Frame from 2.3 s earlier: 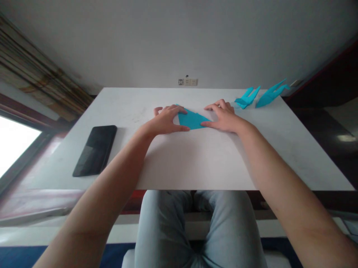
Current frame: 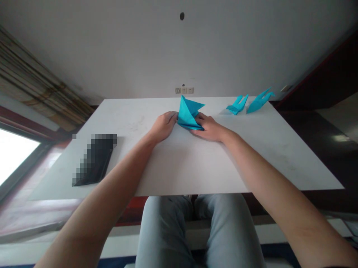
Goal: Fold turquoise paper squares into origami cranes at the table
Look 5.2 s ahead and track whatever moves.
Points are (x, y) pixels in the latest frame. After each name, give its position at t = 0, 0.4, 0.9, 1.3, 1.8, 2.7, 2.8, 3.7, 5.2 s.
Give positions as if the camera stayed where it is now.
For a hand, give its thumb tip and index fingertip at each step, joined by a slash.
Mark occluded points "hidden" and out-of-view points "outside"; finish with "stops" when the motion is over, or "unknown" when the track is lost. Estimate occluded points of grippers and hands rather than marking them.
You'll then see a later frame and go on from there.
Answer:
partly folded turquoise paper: (189, 114) (193, 112) (194, 123) (190, 124) (187, 123) (188, 127) (188, 127) (191, 128) (190, 130)
left hand: (177, 115)/(180, 121) (179, 122)/(183, 119) (178, 125)/(187, 121) (189, 126)/(186, 115) (178, 115)/(180, 120) (176, 121)/(180, 119) (174, 121)/(179, 119) (188, 130)/(187, 127) (184, 127)/(185, 122)
right hand: (190, 131)/(185, 123) (192, 125)/(187, 121) (184, 142)/(187, 128) (188, 138)/(180, 125) (197, 118)/(196, 114) (195, 127)/(194, 118) (195, 126)/(192, 117) (199, 127)/(193, 120) (199, 126)/(195, 125)

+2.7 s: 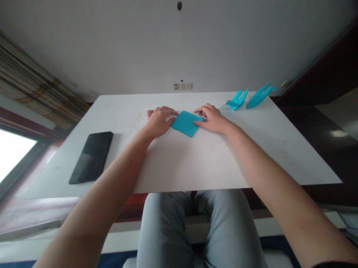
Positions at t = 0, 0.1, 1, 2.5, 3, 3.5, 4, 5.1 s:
partly folded turquoise paper: (187, 124) (187, 124) (190, 124) (188, 126) (188, 128) (190, 130) (191, 131) (192, 125)
left hand: (174, 118)/(179, 115) (172, 118)/(177, 115) (186, 126)/(186, 124) (182, 123)/(183, 118) (189, 135)/(185, 122) (191, 136)/(184, 126) (191, 146)/(186, 130) (186, 132)/(177, 118)
right hand: (194, 123)/(193, 114) (194, 123)/(190, 114) (197, 123)/(191, 117) (198, 122)/(193, 122) (193, 125)/(194, 122) (192, 125)/(193, 120) (191, 128)/(192, 117) (196, 121)/(194, 122)

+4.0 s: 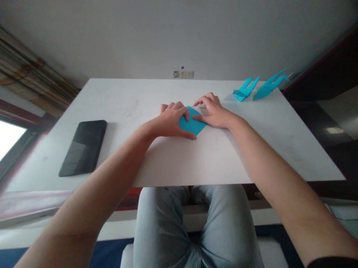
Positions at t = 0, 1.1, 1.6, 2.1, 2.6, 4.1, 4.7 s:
left hand: (193, 139)/(187, 122) (187, 124)/(178, 107) (185, 119)/(190, 113) (191, 121)/(187, 114) (197, 135)/(190, 117) (186, 126)/(184, 117) (189, 118)/(185, 116)
right hand: (193, 119)/(194, 107) (199, 112)/(197, 113) (195, 122)/(194, 117) (195, 117)/(197, 111) (194, 119)/(195, 115) (197, 123)/(207, 120) (199, 124)/(201, 113)

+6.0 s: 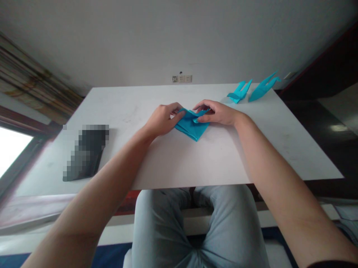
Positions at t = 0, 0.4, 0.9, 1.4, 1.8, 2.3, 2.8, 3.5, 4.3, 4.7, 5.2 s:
partly folded turquoise paper: (193, 124) (193, 120) (192, 118) (192, 117) (191, 116) (191, 117) (190, 117) (188, 120) (187, 114) stops
left hand: (184, 113)/(183, 114) (184, 113)/(178, 117) (184, 115)/(179, 117) (181, 113)/(179, 114) (177, 118)/(179, 115) (176, 119)/(180, 113) (177, 115)/(179, 113) (174, 117)/(179, 111) (175, 105)/(174, 110) (175, 107)/(178, 102) (184, 121)/(189, 104)
right hand: (195, 122)/(193, 112) (199, 136)/(192, 115) (194, 114)/(198, 116) (200, 118)/(197, 117) (198, 117)/(195, 115) (199, 117)/(194, 114) (195, 115)/(192, 113) (199, 116)/(192, 114) (192, 113)/(193, 114) (191, 110)/(193, 113) (192, 103)/(195, 112)

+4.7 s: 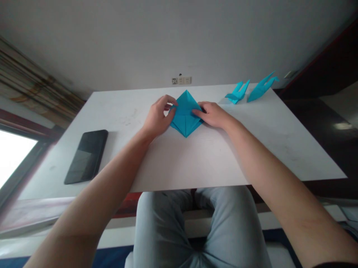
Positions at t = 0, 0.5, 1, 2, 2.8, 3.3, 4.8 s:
partly folded turquoise paper: (186, 115) (187, 115) (186, 114) (185, 115) (186, 119) (188, 119) (186, 127)
left hand: (173, 109)/(177, 104) (182, 123)/(187, 106) (181, 124)/(182, 101) (167, 107)/(172, 105) (179, 118)/(181, 107) (184, 127)/(186, 112) (178, 110)/(178, 119)
right hand: (190, 111)/(191, 115) (191, 105)/(194, 114) (197, 101)/(195, 110) (193, 118)/(192, 104) (193, 117)/(189, 113) (192, 119)/(186, 111) (191, 133)/(187, 118)

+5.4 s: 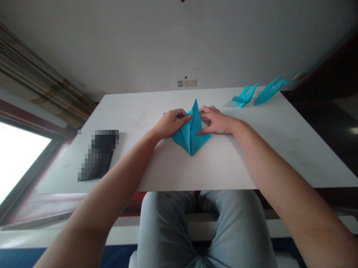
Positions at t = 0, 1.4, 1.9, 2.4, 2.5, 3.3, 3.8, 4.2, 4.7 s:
partly folded turquoise paper: (191, 130) (196, 135) (196, 133) (199, 136) (198, 136) (199, 138) (192, 135) (189, 140) (189, 142)
left hand: (191, 116)/(186, 122) (191, 109)/(190, 117) (191, 111)/(196, 110) (192, 113)/(197, 109) (192, 113)/(196, 105) (196, 113)/(188, 116) (192, 110)/(184, 116) (190, 109)/(186, 111) (191, 107)/(186, 111)
right hand: (196, 137)/(190, 124) (188, 110)/(200, 115) (189, 106)/(202, 117) (190, 106)/(202, 115) (190, 105)/(203, 115) (190, 106)/(195, 115) (187, 114)/(196, 120) (185, 121)/(194, 125) (184, 123)/(193, 126)

